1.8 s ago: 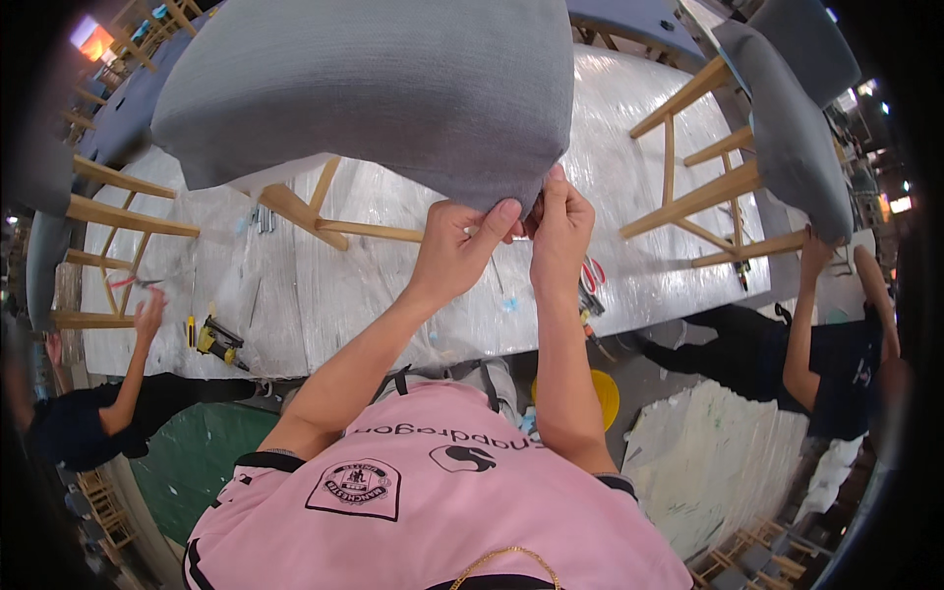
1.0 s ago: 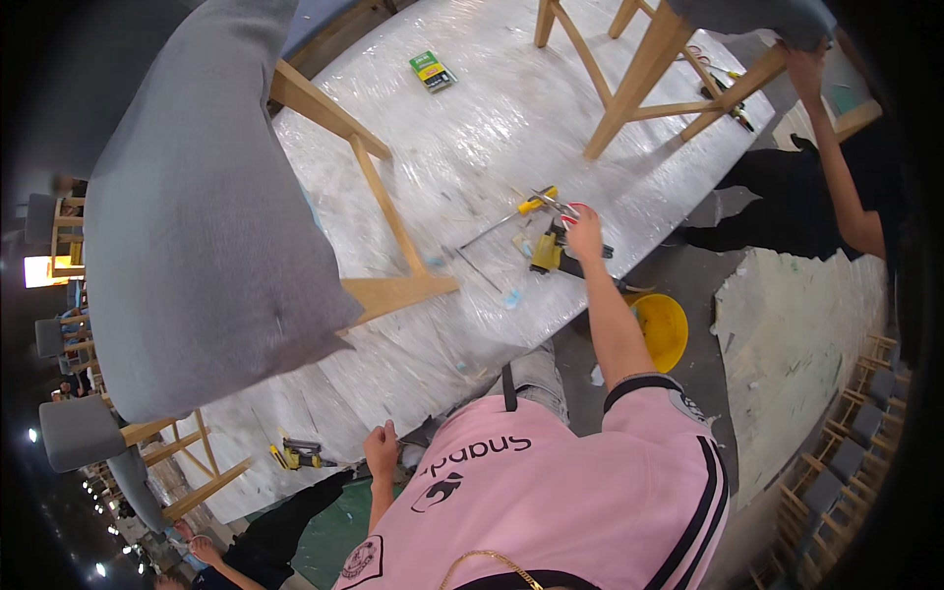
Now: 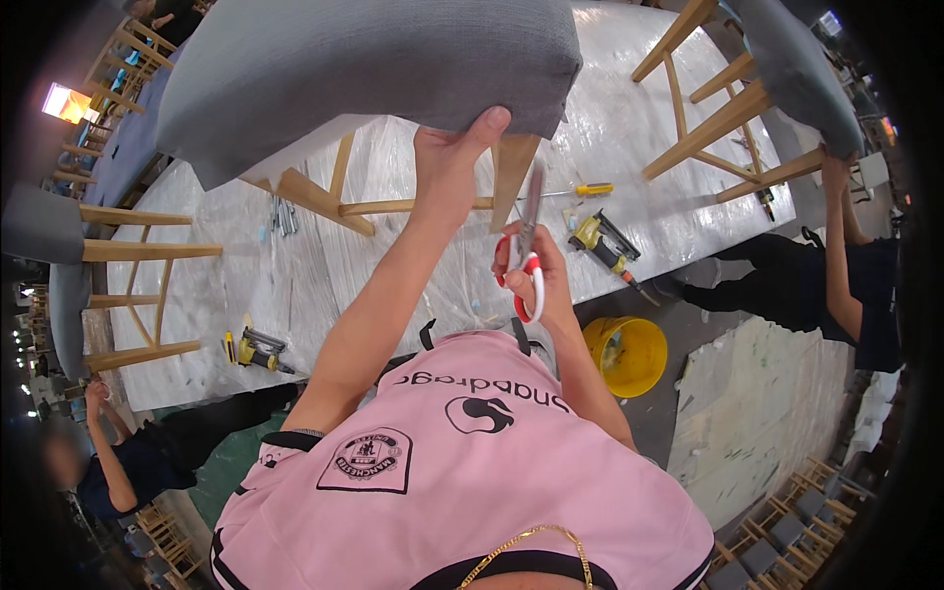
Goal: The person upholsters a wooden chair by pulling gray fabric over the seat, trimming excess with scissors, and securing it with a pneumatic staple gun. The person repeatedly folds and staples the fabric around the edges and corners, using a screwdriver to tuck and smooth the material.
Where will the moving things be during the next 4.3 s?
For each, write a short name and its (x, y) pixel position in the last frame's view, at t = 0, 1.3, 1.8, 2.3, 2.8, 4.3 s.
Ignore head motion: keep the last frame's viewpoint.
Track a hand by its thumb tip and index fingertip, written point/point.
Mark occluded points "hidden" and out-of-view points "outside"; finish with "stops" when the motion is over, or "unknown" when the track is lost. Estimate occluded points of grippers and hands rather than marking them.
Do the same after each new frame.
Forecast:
wooden chair with gray fabric seat: (369, 88) (369, 88) (369, 88) (369, 88) (369, 88) outside
red and white scissors: (525, 248) (504, 201) (507, 185) (507, 183) (529, 253) hidden
left hand: (502, 113)/(490, 96) (498, 112)/(491, 105) (500, 111)/(495, 108) (500, 110)/(496, 106) (468, 149)/(457, 123) (198, 66)/(145, 98)
right hand: (505, 277)/(504, 235) (476, 200)/(485, 158) (476, 194)/(490, 156) (476, 190)/(493, 166) (512, 258)/(522, 245) outside

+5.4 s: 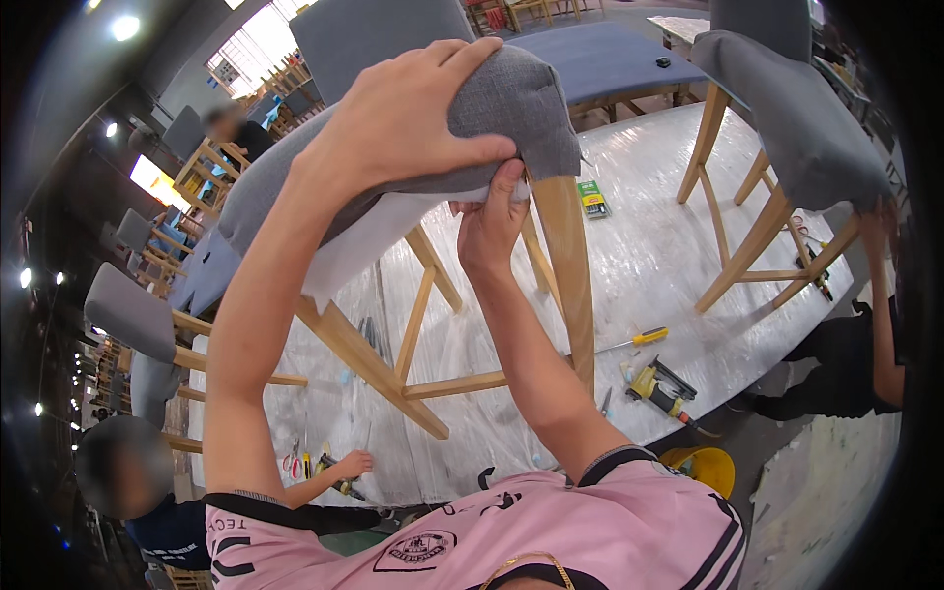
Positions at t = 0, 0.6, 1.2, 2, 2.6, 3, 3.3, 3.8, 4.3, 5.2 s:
yellow and black pneumatic staple gun: (659, 388) (659, 388) (659, 388) (659, 388) (659, 381) (688, 373) (702, 329) (621, 289) (567, 274) (628, 319)
left hand: (498, 137)/(498, 40) (517, 148)/(502, 34) (525, 162)/(508, 63) (520, 179)/(501, 83) (507, 157)/(490, 65) (521, 140)/(507, 50) (514, 137)/(483, 50) (517, 128)/(485, 48) (509, 140)/(490, 54) (505, 132)/(483, 39)
right hand: (518, 161)/(484, 157) (510, 160)/(500, 151) (526, 170)/(511, 153) (518, 340)/(506, 302) (671, 388)/(657, 395) (702, 363)/(694, 365) (712, 329)/(706, 309) (556, 277)/(586, 281) (516, 263)/(533, 261) (565, 304)/(604, 294)

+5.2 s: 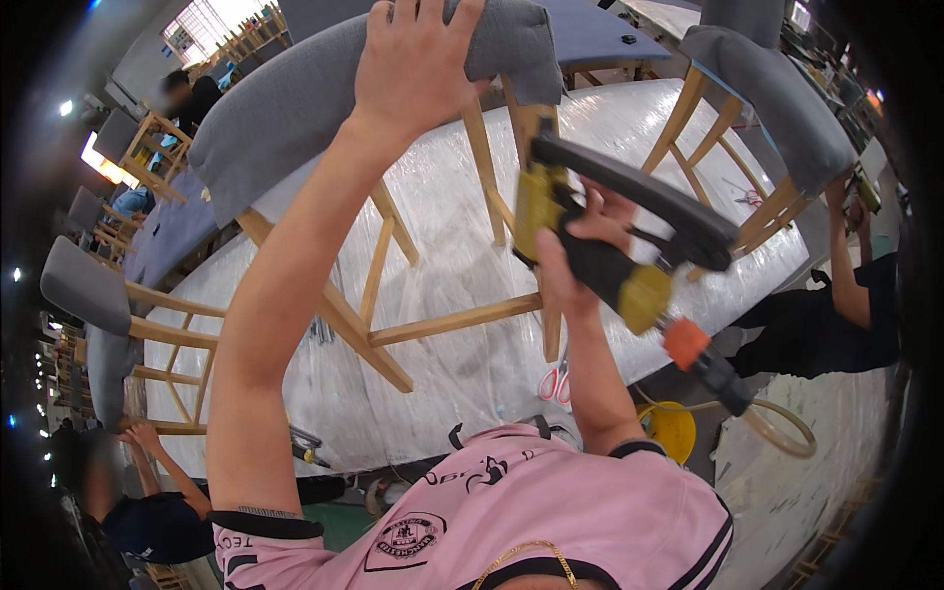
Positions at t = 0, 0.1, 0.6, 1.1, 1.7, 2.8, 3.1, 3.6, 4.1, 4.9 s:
wooden chair with gray fabric seat: (376, 147) (376, 147) (385, 106) (440, 129) (396, 280) (442, 325) stops
red and white scissors: (556, 381) (556, 381) (556, 381) (556, 381) (556, 382) (579, 347) (570, 401) (575, 400) stops
yellow and black pneumatic staple gun: (612, 229) (636, 261) (656, 328) (646, 333) stops
left hand: (488, 73)/outside (484, 68)/outside outside (464, 47)/(434, 23) (452, 456)/(372, 465) (517, 432)/(504, 439) (510, 435)/(508, 443) (501, 436)/(497, 448) (503, 437)/(498, 452) (505, 436)/(504, 452)
right hand: (542, 231)/(581, 217) (591, 263)/(624, 244) (639, 325)/(636, 324) (618, 350)/(623, 356) (558, 403)/(544, 398) (561, 378)/(540, 352) (556, 437)/(507, 396) (547, 439)/(503, 391) (531, 437)/(503, 395) (524, 435)/(504, 398)

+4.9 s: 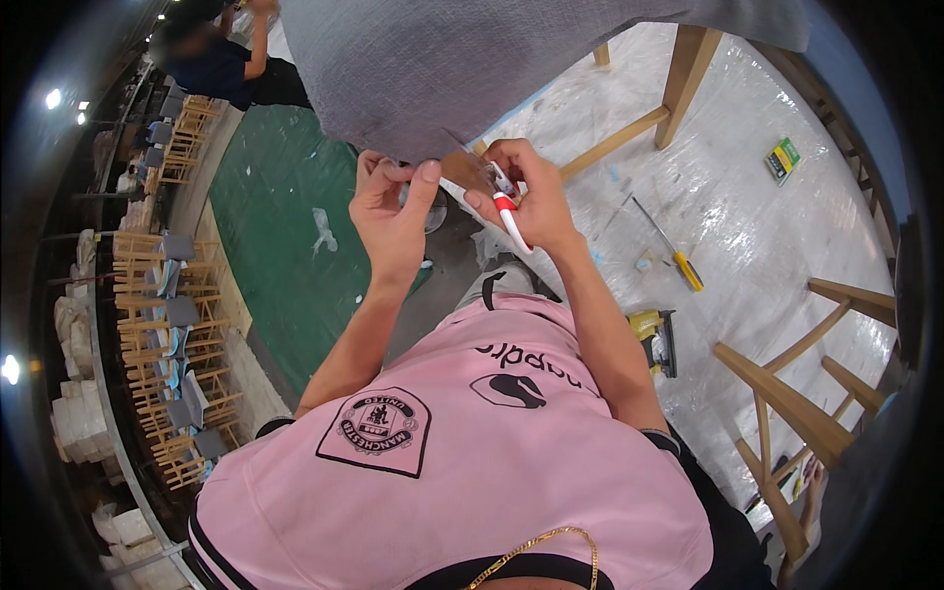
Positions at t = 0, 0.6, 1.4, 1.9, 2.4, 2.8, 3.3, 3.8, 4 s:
wooden chair with gray fabric seat: (509, 52) (509, 52) (509, 52) (519, 23) (561, 4) outside outside stops
red and white scissors: (499, 189) (496, 183) (602, 253) (608, 270) stops
left hand: (438, 170)/(424, 182) (433, 171)/(422, 182) (367, 140)/(312, 89) (345, 71)/(341, 55) (314, 35)/(331, 13) outside outside outside outside
right hand: (461, 201)/(489, 158) (456, 203)/(489, 153) (593, 265)/(612, 253) (667, 196)/(684, 187) (720, 39)/(695, 37) (559, 5)/outside outside/(405, 14) (416, 6)/(438, 27) (440, 30)/(468, 51)

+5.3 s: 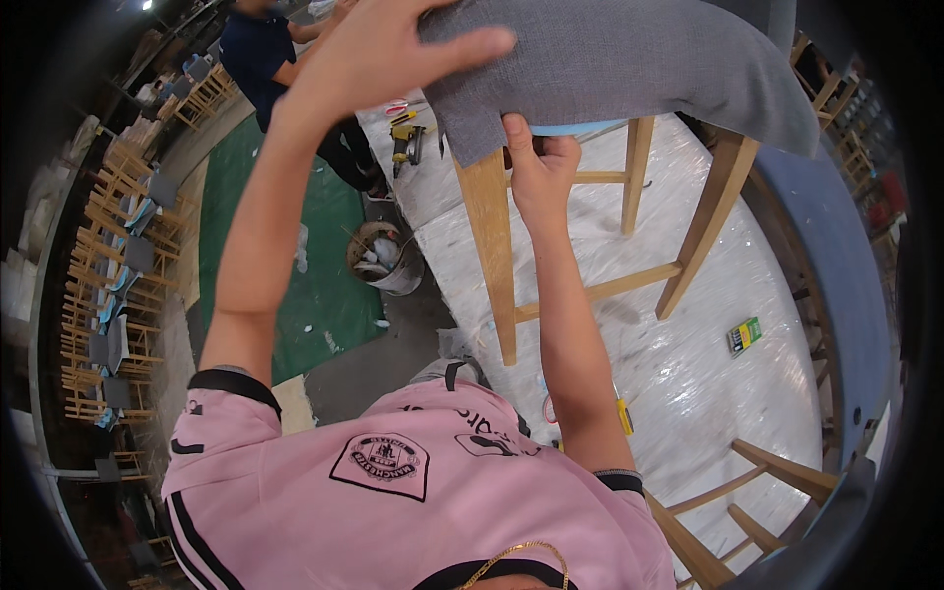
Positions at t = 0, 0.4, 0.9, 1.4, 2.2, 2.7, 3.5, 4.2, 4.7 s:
wooden chair with gray fabric seat: (605, 106) (605, 106) (605, 106) (605, 106) (592, 138) (616, 114) (607, 137) stops
red and white scissors: (550, 406) (550, 406) (550, 406) (550, 406) (550, 406) (562, 397) (521, 239) (525, 241) (522, 231)
left hand: (514, 40)/outside (605, 68)/outside (507, 15)/(543, 3) (516, 66)/(533, 23) (471, 107)/outside (477, 123)/outside (474, 141)/(506, 2) unknown
right hand: (506, 116)/(503, 120) (509, 117)/(505, 128) (507, 136)/(509, 131) (508, 150)/(520, 135) (577, 405)/(587, 398) (558, 399)/(563, 395) (471, 259)/(516, 192) (484, 243)/(515, 203) (488, 235)/(512, 202)

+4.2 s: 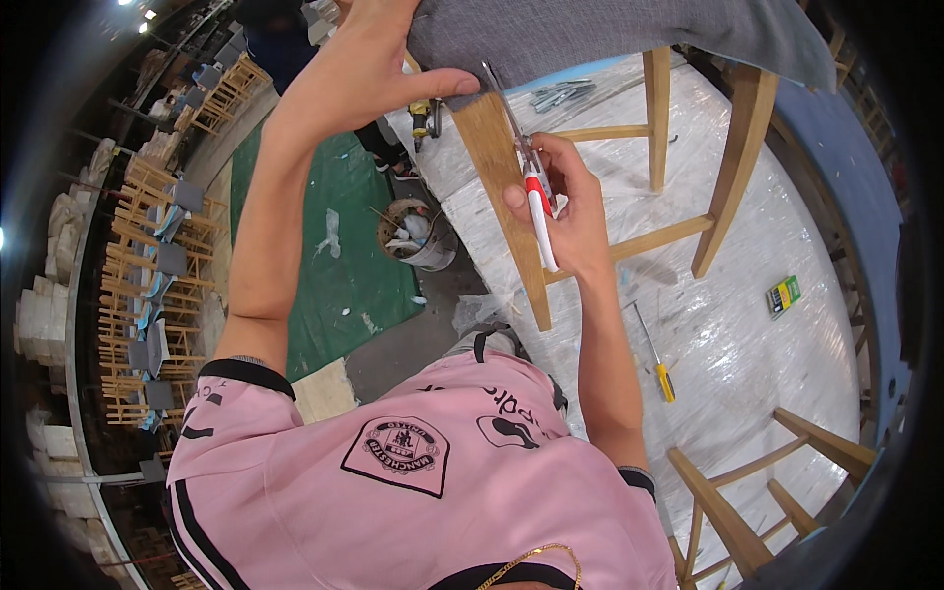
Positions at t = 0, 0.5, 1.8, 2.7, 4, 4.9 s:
red and white scissors: (528, 174) (527, 168) (528, 171) (529, 162) (590, 364) (590, 364)
right hand: (494, 189)/(524, 148) (499, 183)/(523, 149) (497, 187)/(519, 152) (498, 177)/(521, 142) (566, 218)/(566, 185) (496, 56)/(498, 64)

